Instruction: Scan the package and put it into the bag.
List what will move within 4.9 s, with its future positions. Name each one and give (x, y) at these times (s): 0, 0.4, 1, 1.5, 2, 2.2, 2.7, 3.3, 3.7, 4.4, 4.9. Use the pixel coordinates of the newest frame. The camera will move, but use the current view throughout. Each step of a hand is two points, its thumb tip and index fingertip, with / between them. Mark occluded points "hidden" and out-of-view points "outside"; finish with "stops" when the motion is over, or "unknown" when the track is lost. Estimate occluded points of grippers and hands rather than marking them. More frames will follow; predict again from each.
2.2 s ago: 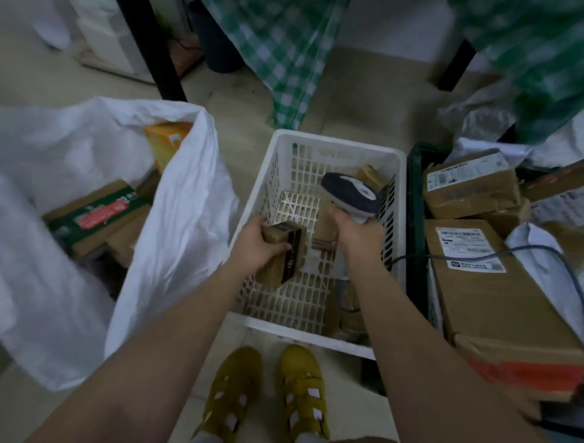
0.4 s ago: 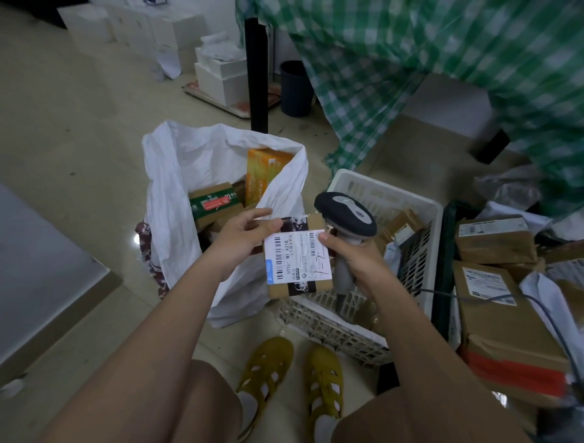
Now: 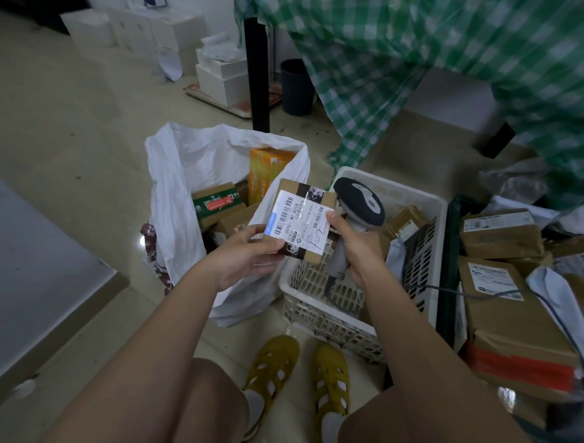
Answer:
handheld barcode scanner: (356, 214) (345, 220) (333, 239) (338, 239) (339, 225) (335, 214) (340, 213) (419, 228) (448, 241) (435, 242) (398, 231)
small cardboard box with black tape: (300, 221) (278, 225) (276, 230) (278, 230) (249, 198) (222, 161) (254, 199) (245, 200) stops
taped cardboard box with handwritten label: (375, 316) (375, 316) (375, 316) (375, 316) (375, 316) (375, 316) (375, 316) (375, 316) (386, 315) (367, 259) (323, 236)
left hand: (284, 244)/(278, 229) (258, 230)/(245, 218) (260, 236)/(246, 218) (263, 237)/(250, 217) (232, 206)/(210, 191) (220, 171)/(201, 152) (258, 197)/(262, 199) (328, 210)/(332, 209) (394, 295)/(398, 287) (370, 264)/(350, 227) (300, 227)/(284, 226)
right hand: (323, 209)/(333, 208) (331, 233)/(336, 234) (329, 258)/(347, 266) (333, 257)/(346, 263) (326, 241)/(337, 249) (320, 230)/(326, 234) (327, 225)/(332, 230) (408, 237)/(410, 243) (431, 241)/(433, 253) (417, 246)/(420, 256) (374, 224)/(387, 226)

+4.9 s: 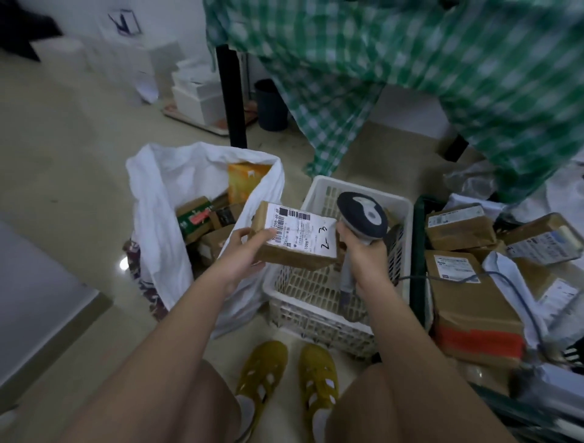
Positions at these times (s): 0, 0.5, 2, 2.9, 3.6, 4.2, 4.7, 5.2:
handheld barcode scanner: (360, 227) (335, 228) (324, 234) (293, 214) (316, 214) (399, 233) (393, 238) (387, 241)
taped cardboard box with handwritten label: (296, 236) (276, 235) (264, 233) (205, 193) (206, 186) stops
white plastic mailer: (368, 253) (368, 253) (368, 253) (368, 253) (368, 253) (368, 253) (370, 256) (341, 220)
left hand: (274, 230)/(261, 231) (260, 226)/(243, 218) (245, 227)/(226, 207) (210, 215)/(196, 175) (254, 200)/(254, 193) (353, 251)/(350, 249) (360, 268)/(356, 274) (318, 229)/(319, 232)
right hand: (339, 221)/(352, 223) (315, 238)/(326, 233) (315, 251)/(325, 258) (286, 230)/(297, 234) (308, 227)/(315, 234) (385, 235)/(386, 243) (380, 240)/(381, 247) (370, 240)/(376, 240)

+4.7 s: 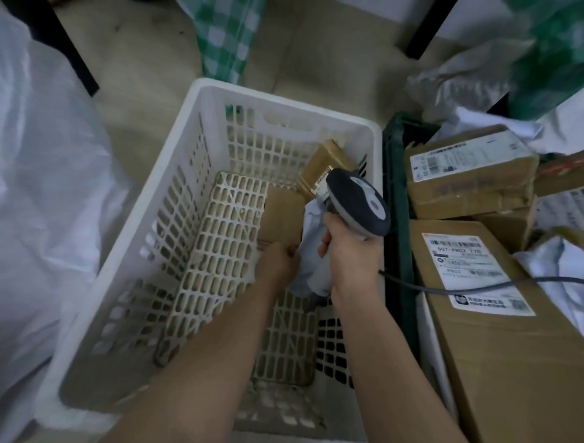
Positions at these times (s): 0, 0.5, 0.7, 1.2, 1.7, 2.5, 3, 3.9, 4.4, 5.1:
handheld barcode scanner: (354, 212) (346, 237) (309, 255) hidden hidden hidden hidden hidden hidden hidden
white plastic mailer: (310, 245) (222, 211) outside hidden hidden hidden hidden hidden outside outside
left hand: (297, 251)/(289, 268) (186, 216)/(184, 228) (36, 253)/outside unknown
right hand: (329, 217)/(331, 234) (309, 239)/(321, 234) (201, 265)/(286, 236) unknown

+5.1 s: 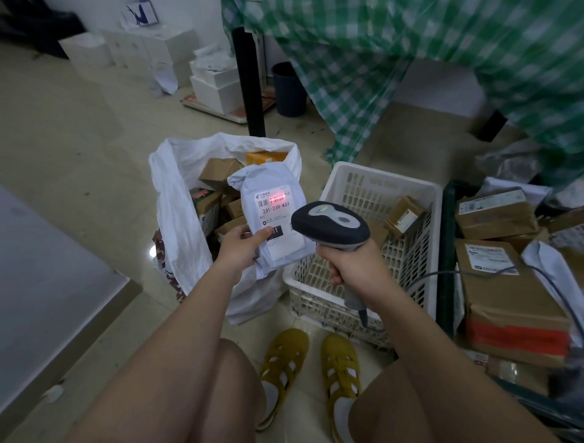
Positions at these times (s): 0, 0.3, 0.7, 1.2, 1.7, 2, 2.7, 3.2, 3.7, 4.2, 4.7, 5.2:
handheld barcode scanner: (332, 233) (330, 227) (325, 210) (322, 200) (354, 190) (424, 213) (412, 230) (404, 228) (389, 214) (378, 208) (379, 195) (376, 202)
white plastic mailer: (275, 216) (269, 215) (218, 165) (233, 200) (228, 210) stops
cardboard box with white label: (378, 232) (378, 232) (378, 232) (378, 232) (378, 232) (378, 232) (372, 234) (362, 229) (348, 204) (317, 210) (319, 230) (318, 236)
left hand: (269, 226)/(262, 224) (265, 224)/(258, 224) (221, 179)/(200, 180) (241, 219)/(230, 194) (271, 210)/(275, 203) (336, 220)/(338, 215) (378, 250)/(363, 233) (371, 245)/(351, 223) (367, 216)/(334, 198) (312, 217)/(295, 211) (276, 198)/(303, 222) (318, 225)/(281, 204)
right hand: (320, 250)/(321, 252) (315, 244)/(320, 246) (310, 223)/(316, 231) (310, 214)/(314, 224) (336, 202)/(340, 208) (402, 216)/(403, 220) (396, 231)/(397, 232) (389, 229)/(390, 231) (381, 216)/(392, 209) (359, 210)/(366, 213) (353, 206)/(367, 201) (356, 207)/(366, 210)

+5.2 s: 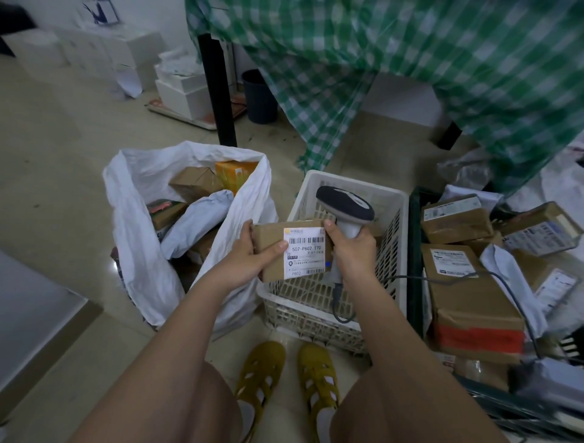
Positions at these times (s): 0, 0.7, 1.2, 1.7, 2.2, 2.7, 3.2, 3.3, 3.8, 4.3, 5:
handheld barcode scanner: (346, 214) (334, 237) (336, 245) (333, 241) (290, 205) (287, 204) (262, 159) (265, 152) (265, 154) (274, 84) (294, 144)
cardboard box with white label: (290, 249) (273, 228) (271, 230) (271, 229) (178, 165) (210, 201) (204, 200) (140, 238) stops
large white woven sack: (187, 233) (187, 233) (187, 233) (187, 233) (187, 233) (187, 233) (210, 250) (214, 250) (215, 251) (191, 196) (189, 235)
left hand: (290, 238)/(251, 217) (251, 222)/(240, 214) (251, 222)/(241, 213) (247, 220)/(237, 211) (171, 167)/(143, 157) (203, 196)/(192, 188) (179, 205)/(167, 185) (163, 192)/(146, 173) (121, 187)/(116, 194) (39, 103)/(42, 113) (64, 191)/(52, 182)
right hand: (327, 219)/(337, 222) (323, 250)/(329, 235) (329, 261)/(332, 240) (327, 257)/(329, 243) (282, 216)/(286, 208) (278, 214)/(284, 206) (253, 171)/(261, 171) (258, 161)/(264, 165) (254, 171)/(270, 159) (249, 107)/(278, 86) (265, 165)/(297, 150)

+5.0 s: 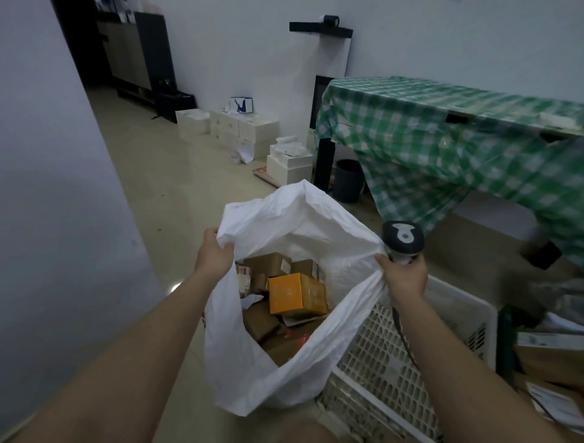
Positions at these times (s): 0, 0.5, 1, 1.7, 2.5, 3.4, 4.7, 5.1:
handheld barcode scanner: (402, 243) (450, 286) (525, 355) (470, 333) (449, 338) (465, 333) (478, 345) (475, 349)
small flat cardboard box with barcode sticker: (441, 339) (441, 339) (441, 339) (441, 339) (427, 332) (419, 321) (413, 347) (401, 341)
large white woven sack: (290, 292) (267, 295) stops
left hand: (229, 239)/(220, 230) (295, 249)/(291, 227) (440, 319)/(439, 308) (426, 336)/(415, 325) (424, 339)/(420, 333) (413, 335)/(404, 320) (388, 336)/(384, 329) (380, 332)/(371, 317)
right hand: (374, 254)/(402, 247) (432, 294)/(443, 293) (505, 358)/(510, 355) (455, 329)/(463, 333) (437, 333)/(445, 339) (463, 341)/(478, 336) (445, 356)/(469, 345) (468, 360)/(479, 347)

